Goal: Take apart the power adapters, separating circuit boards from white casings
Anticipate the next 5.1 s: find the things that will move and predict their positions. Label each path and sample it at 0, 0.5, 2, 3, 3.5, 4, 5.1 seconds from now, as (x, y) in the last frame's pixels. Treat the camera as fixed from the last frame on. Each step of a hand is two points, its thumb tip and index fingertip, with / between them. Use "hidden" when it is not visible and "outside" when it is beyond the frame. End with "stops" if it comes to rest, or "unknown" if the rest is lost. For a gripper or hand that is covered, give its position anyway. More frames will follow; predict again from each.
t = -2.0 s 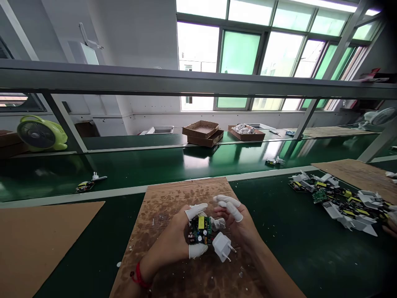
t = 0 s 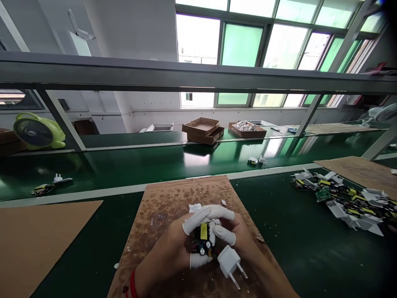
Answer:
power adapter circuit board with white plug casing: hidden (170, 187) (99, 181) stops
power adapter circuit board with white plug casing: hidden hidden (268, 189) (198, 246) (200, 223) (196, 214) (206, 226)
small white crumpled wad: hidden (215, 223) (215, 223) (213, 216) (214, 216) (212, 217) (215, 210)
left hand: (211, 256)/(219, 211) (168, 197)/(161, 188) (192, 215)/(194, 203) (188, 262)/(195, 249) (205, 234)/(200, 211) (202, 225)/(192, 203) (211, 242)/(207, 212)
right hand: (216, 232)/(207, 222) (229, 197)/(214, 193) (267, 194)/(261, 192) (212, 218)/(212, 222) (211, 214)/(205, 213) (215, 210)/(212, 214) (222, 204)/(217, 196)

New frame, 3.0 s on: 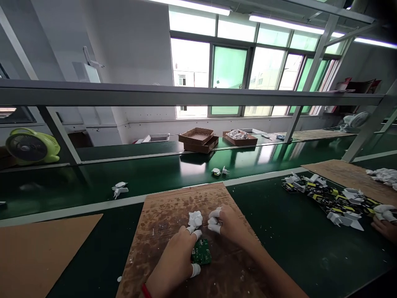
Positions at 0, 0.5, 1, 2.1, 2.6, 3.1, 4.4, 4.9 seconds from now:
power adapter circuit board with white plug casing: (200, 252) (201, 228) (197, 220) (207, 230) (201, 228) (200, 227) (214, 224) (207, 243)
small white crumpled wad: (213, 222) (213, 221) (212, 224) (214, 215) (208, 222) (206, 230) hidden hidden
left hand: (191, 269)/(197, 255) (206, 238)/(200, 217) (203, 229)/(193, 210) (212, 245)/(207, 218) (204, 239)/(204, 216) (199, 235)/(201, 211) (231, 260)/(224, 224) (218, 252)/(212, 216)
right hand: (212, 224)/(212, 228) (211, 219)/(205, 220) (214, 216)/(211, 220) (220, 209)/(216, 202) (210, 225)/(207, 217) (206, 238)/(201, 208) (224, 212)/(215, 200) (219, 228)/(212, 220)

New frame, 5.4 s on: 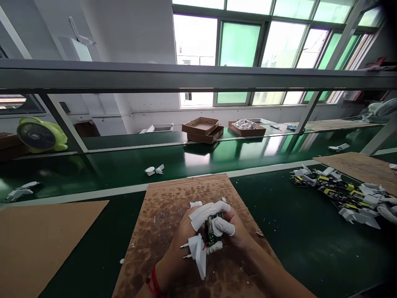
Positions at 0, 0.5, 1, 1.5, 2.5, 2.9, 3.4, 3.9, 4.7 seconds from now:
power adapter circuit board with white plug casing: (206, 239) (204, 237) (197, 234) (198, 229) (207, 239) (196, 216) (189, 215) (214, 246) (217, 258)
left hand: (212, 234)/(215, 207) (219, 247)/(217, 207) (216, 251)/(209, 211) (212, 249)/(206, 211) unknown
right hand: (217, 224)/(214, 215) (216, 212)/(208, 219) (213, 219)/(212, 236) (214, 225)/(202, 229) (220, 214)/(207, 216) (212, 223)/(216, 218) (210, 218)/(209, 220) (226, 205)/(220, 198) (225, 243)/(207, 242)

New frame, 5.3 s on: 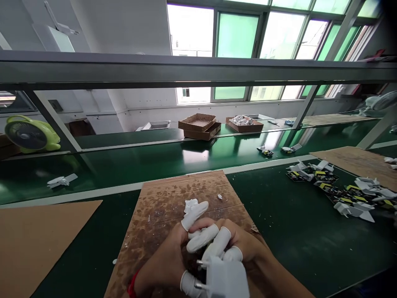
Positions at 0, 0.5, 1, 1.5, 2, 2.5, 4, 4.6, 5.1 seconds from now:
power adapter circuit board with white plug casing: (217, 270) (199, 234) (42, 182) stops
power adapter circuit board with white plug casing: hidden hidden hidden hidden (285, 175) (201, 184) (180, 203) (186, 208) (183, 206)
small white crumpled wad: hidden hidden (210, 236) (210, 236) (210, 236) (210, 236) (198, 219) (209, 206) (205, 214)
left hand: outside/(202, 201) (201, 253)/(193, 194) (152, 190)/(154, 180) (181, 200)/(180, 193) (183, 203)/(183, 197) (199, 220)/(204, 210) (182, 203)/(187, 201) (190, 206)/(194, 202) (184, 204)/(191, 203)
right hand: (228, 264)/(203, 262) (217, 219)/(195, 217) (211, 199)/(203, 202) (261, 178)/(261, 170) (278, 180)/(280, 180) (218, 178)/(208, 181) (202, 214)/(201, 214) (208, 206)/(211, 206) (213, 202)/(209, 201)

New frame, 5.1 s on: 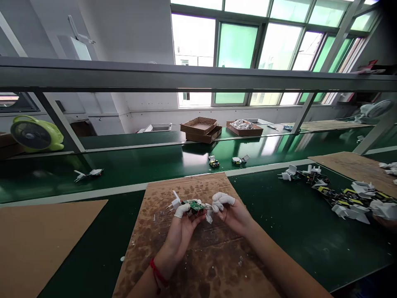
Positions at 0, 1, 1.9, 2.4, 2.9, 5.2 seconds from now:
power adapter circuit board with white plug casing: (189, 205) (200, 211) (201, 223) (211, 232) (213, 237) (203, 233)
small white crumpled wad: (210, 213) (212, 206) (213, 222) (224, 241) (226, 241) (216, 227)
left hand: (190, 203)/(196, 202) (208, 217)/(204, 201) (212, 240)/(204, 203) (219, 259)/(228, 243) (219, 259)/(226, 239) (211, 241)/(207, 210)
right hand: (217, 201)/(214, 200) (215, 207)/(216, 204) (216, 225)/(215, 206) (226, 254)/(197, 228) (226, 232)/(200, 230) (217, 211)/(213, 234)

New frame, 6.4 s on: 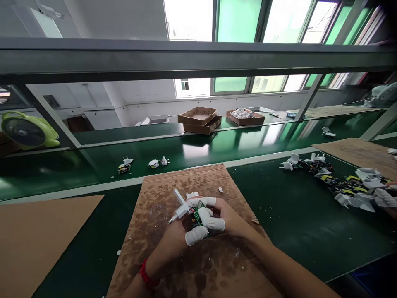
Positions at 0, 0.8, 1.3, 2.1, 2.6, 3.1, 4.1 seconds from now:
power adapter circuit board with white plug casing: (190, 214) (184, 199) (185, 199) (193, 202) (204, 220) (209, 240) (217, 260)
small white crumpled wad: (205, 215) (205, 207) (204, 210) (206, 208) (212, 210) hidden hidden
left hand: (209, 228)/(211, 209) (197, 209)/(195, 204) (197, 208)/(193, 199) (201, 214)/(198, 200) (204, 231)/(207, 204) (205, 260)/(212, 239) (216, 292)/(214, 215)
right hand: (203, 225)/(191, 208) (211, 193)/(207, 188) (208, 215)/(205, 214) (204, 203)/(213, 213) (211, 196)/(207, 189) (219, 232)/(211, 233) (227, 261)/(214, 250)

